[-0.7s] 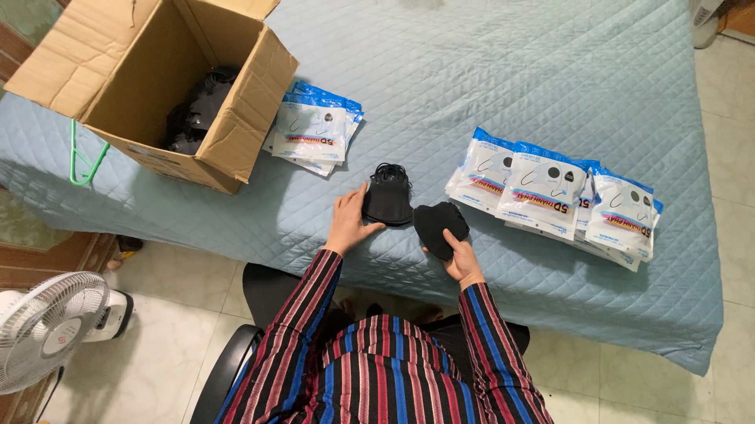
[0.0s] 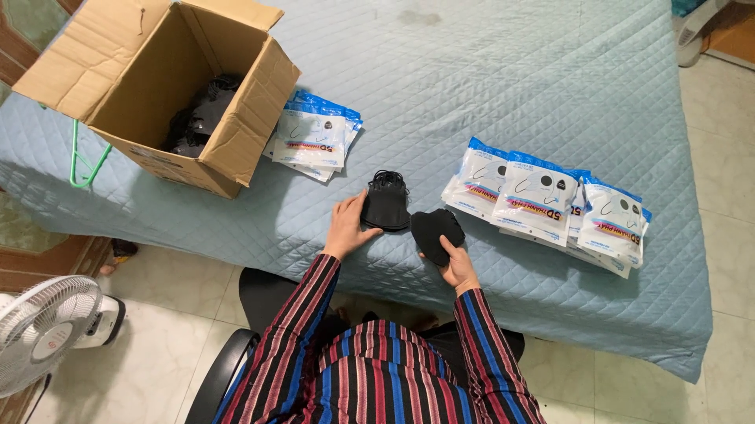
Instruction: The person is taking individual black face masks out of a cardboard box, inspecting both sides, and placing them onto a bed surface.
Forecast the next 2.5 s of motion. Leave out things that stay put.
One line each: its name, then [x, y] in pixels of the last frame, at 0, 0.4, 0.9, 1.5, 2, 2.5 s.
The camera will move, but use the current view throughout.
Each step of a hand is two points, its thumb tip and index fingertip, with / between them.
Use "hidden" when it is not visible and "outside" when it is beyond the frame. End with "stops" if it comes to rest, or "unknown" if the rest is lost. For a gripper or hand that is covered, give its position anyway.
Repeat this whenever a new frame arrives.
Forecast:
left hand: [382, 232]/[365, 188] [381, 232]/[365, 188] [383, 232]/[366, 188] [383, 232]/[366, 188] [381, 235]/[358, 185] [416, 238]/[412, 211]

